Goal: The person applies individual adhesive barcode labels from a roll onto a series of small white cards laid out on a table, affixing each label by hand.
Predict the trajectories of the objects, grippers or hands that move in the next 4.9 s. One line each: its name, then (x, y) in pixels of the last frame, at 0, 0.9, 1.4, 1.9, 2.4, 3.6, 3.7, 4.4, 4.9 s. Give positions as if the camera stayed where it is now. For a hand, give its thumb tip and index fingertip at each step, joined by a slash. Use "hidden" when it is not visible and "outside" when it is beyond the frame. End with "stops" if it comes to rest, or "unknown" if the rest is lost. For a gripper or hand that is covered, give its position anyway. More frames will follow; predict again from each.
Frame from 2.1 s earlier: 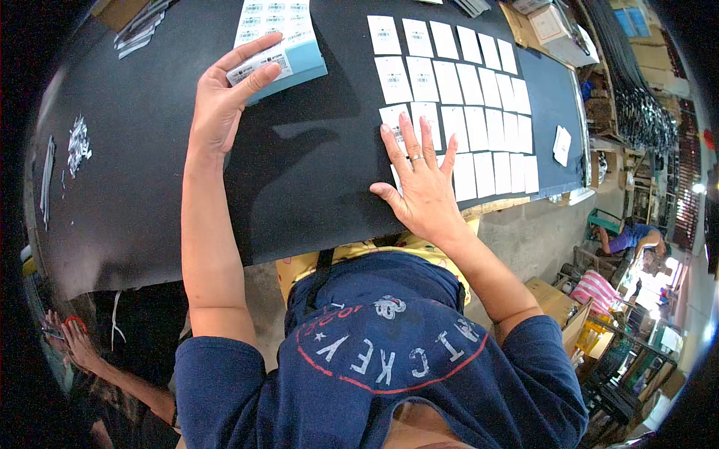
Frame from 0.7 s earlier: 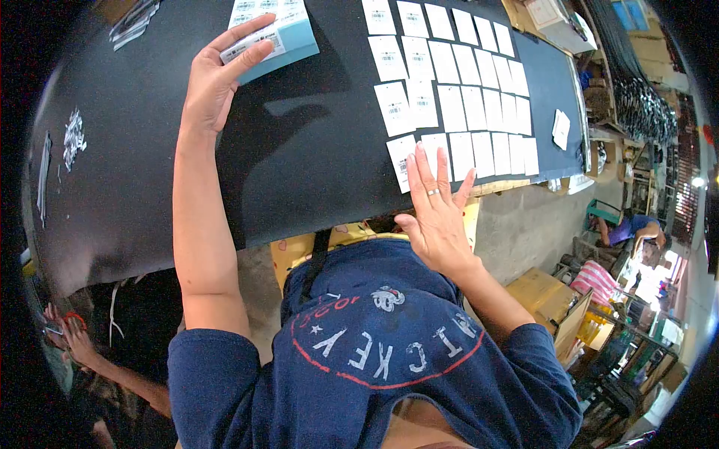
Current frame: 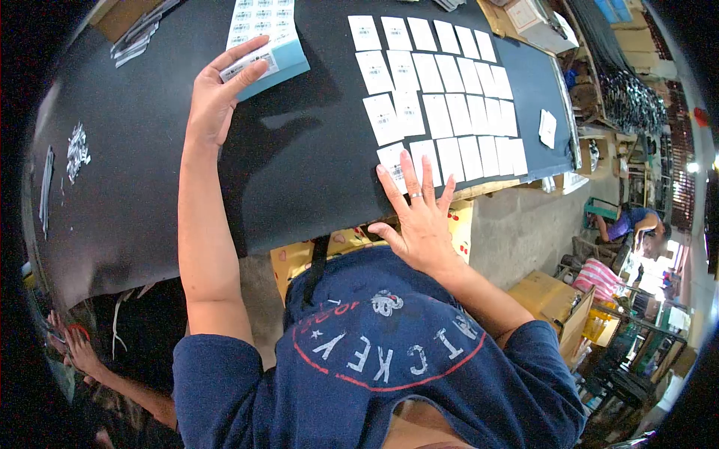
white card with barcode: (397, 34) (397, 34) (397, 34) (397, 34) (397, 34) (397, 34) (397, 34) (397, 34) (412, 26)
right hand: (368, 227)/(384, 170) (371, 98)/(402, 58) (353, 105)/(386, 58) (339, 109)/(368, 60) (331, 60)/(367, 20) (376, 38)/(394, 17) (404, 16)/(407, 6) (400, 38)/(393, 16) (416, 23)/(411, 8)

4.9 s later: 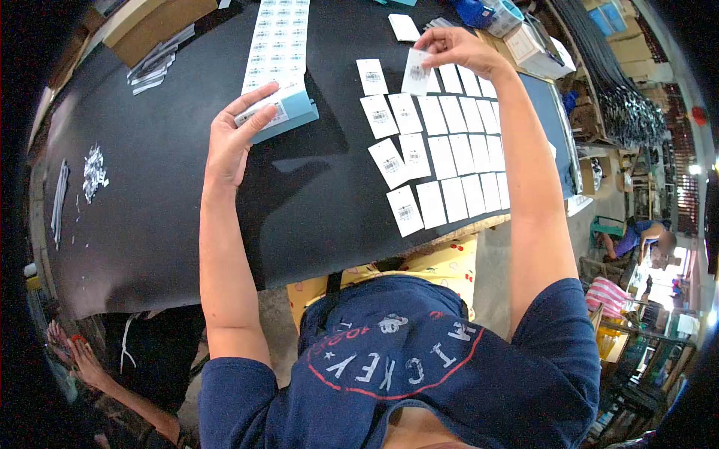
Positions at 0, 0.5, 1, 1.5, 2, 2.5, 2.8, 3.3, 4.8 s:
white card with barcode: (417, 72) (372, 77) (372, 77) hidden hidden hidden hidden hidden hidden
white card with barcode: (406, 113) (405, 114) (403, 82) (373, 77) (373, 77) (373, 77) (373, 77) (373, 77) hidden
white card with barcode: (415, 155) (415, 155) (415, 155) (415, 155) (414, 156) (426, 183) (407, 216) (406, 214) hidden
right hand: (420, 68)/(415, 52) (405, 116)/(403, 93) (404, 82)/(394, 57) (398, 105)/(395, 82) (419, 159)/(419, 135) (430, 183)/(422, 159) (410, 215)/(404, 190) (404, 203)/(401, 180) (384, 132)/(377, 104)

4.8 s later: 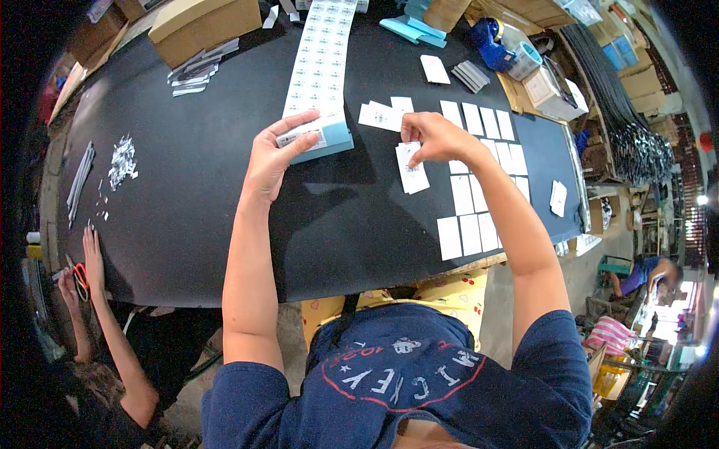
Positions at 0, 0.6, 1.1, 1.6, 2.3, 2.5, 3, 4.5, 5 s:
barcode label strip with blue backing: (316, 118) (310, 113) (313, 115) (327, 124) (324, 125) (342, 136) (330, 134) stops
stack of white barcode cards: (411, 167) (384, 116) (389, 114) (397, 107) (403, 115) (486, 102) (582, 186) (562, 196) (563, 196)
left hand: (317, 137)/(315, 118) (312, 134)/(312, 114) (312, 135)/(313, 116) (325, 139)/(329, 124) (312, 135)/(316, 117) (328, 149)/(334, 123) (316, 143)/(318, 125) (307, 138)/(312, 122) (309, 137)/(315, 121)
right hand: (411, 167)/(407, 140) (378, 126)/(386, 92) (383, 131)/(398, 94) (397, 115)/(411, 98) (405, 126)/(399, 111) (476, 118)/(483, 99) (582, 183)/(586, 178) (546, 208)/(558, 195) (544, 209)/(555, 194)

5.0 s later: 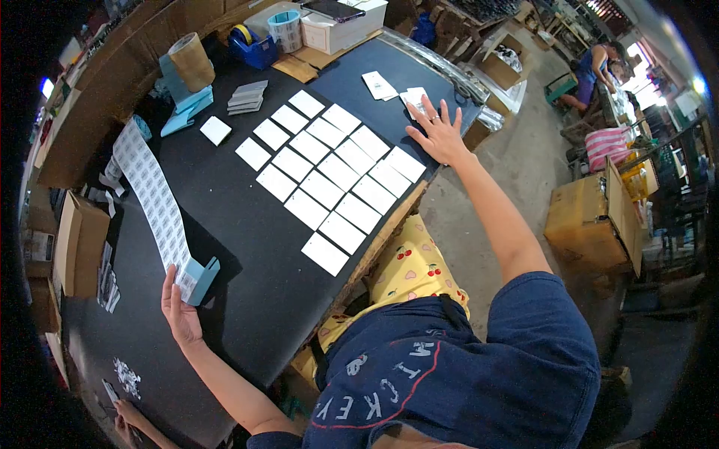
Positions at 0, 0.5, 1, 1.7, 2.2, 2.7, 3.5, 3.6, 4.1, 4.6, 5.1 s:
stack of white barcode cards: (415, 102) (418, 104) (421, 102) (419, 104) (405, 114) stops
left hand: (174, 286)/(172, 267) (173, 286)/(173, 268) (170, 286)/(169, 269) (180, 282)/(169, 261) (200, 280)/(178, 255) (202, 279)/(181, 256) (195, 275)/(191, 266) (196, 275)/(192, 266) (201, 276)/(197, 265) (180, 285)/(194, 262) (165, 286)/(192, 259)
right hand: (407, 132)/(409, 105) (417, 114)/(434, 100) (426, 104)/(433, 107) (433, 97)/(442, 89) (237, 235)/(225, 218) (207, 274)/(190, 252) (200, 273)/(188, 266) (197, 272)/(188, 270) (198, 272)/(193, 272) (205, 266)/(191, 269) (211, 268)/(196, 273)

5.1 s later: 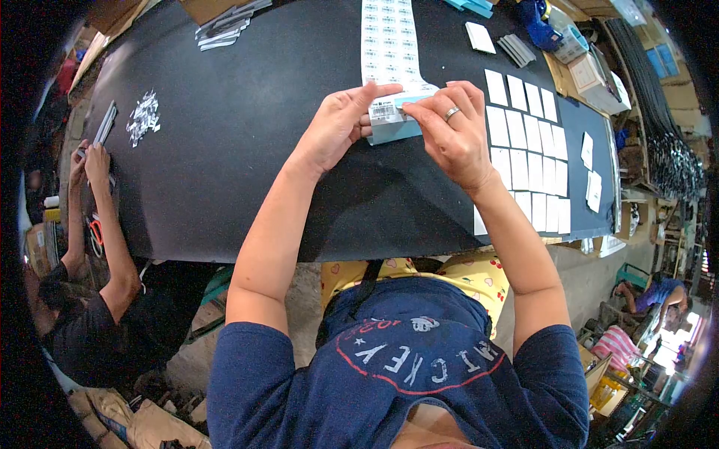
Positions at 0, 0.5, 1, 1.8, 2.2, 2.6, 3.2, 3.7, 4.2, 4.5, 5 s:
small barcode sticker: (407, 111) (407, 119) (430, 132) (484, 216) stops
small barcode sticker: (383, 111) (382, 109) (381, 108) (378, 104) (375, 103) (375, 104) (387, 105) (390, 110) (386, 117) (396, 122) (515, 210)
left hand: (364, 78)/(397, 93) (395, 135)/(397, 91) (394, 134)/(396, 92) (391, 127)/(390, 84) (387, 126)/(386, 83) (389, 128)/(388, 84) (399, 128)/(397, 85) (396, 128)/(399, 104) (396, 127)/(398, 107) (400, 136)/(402, 96) (382, 96)/(384, 86)
right hand: (424, 122)/(411, 109) (427, 138)/(415, 122) (452, 146)/(445, 133) (488, 213)/(486, 208) (487, 212)/(486, 207) (488, 217)/(489, 210) (489, 185)/(492, 157) (399, 114)/(398, 102) (406, 121)/(400, 114) (418, 135)/(409, 125) (517, 211)/(516, 204)

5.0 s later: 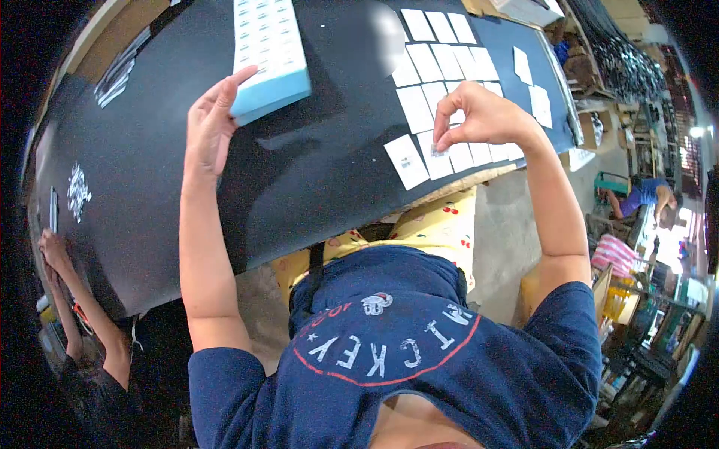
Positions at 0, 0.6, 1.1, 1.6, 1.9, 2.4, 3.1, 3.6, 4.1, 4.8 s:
barcode label strip with blue backing: (271, 67) (266, 73) (267, 77) (273, 84) (279, 80) (266, 74) (256, 78) (260, 75) (256, 76) (255, 73)
left hand: (242, 84)/(251, 71) (249, 92)/(246, 73) (255, 99)/(249, 70) (265, 95)/(262, 69) (286, 108)/(276, 67) (276, 102)/(264, 66) (267, 93)/(261, 69) (264, 99)/(266, 86) stops
right hand: (441, 151)/(439, 143) (439, 155)/(438, 151) (438, 151)/(437, 148) (439, 151)/(432, 122) (334, 103)/(330, 66) (294, 93)/(290, 71) (293, 94)/(291, 82) (295, 90)/(292, 83) (287, 89)/(287, 83) (275, 92)/(279, 83)

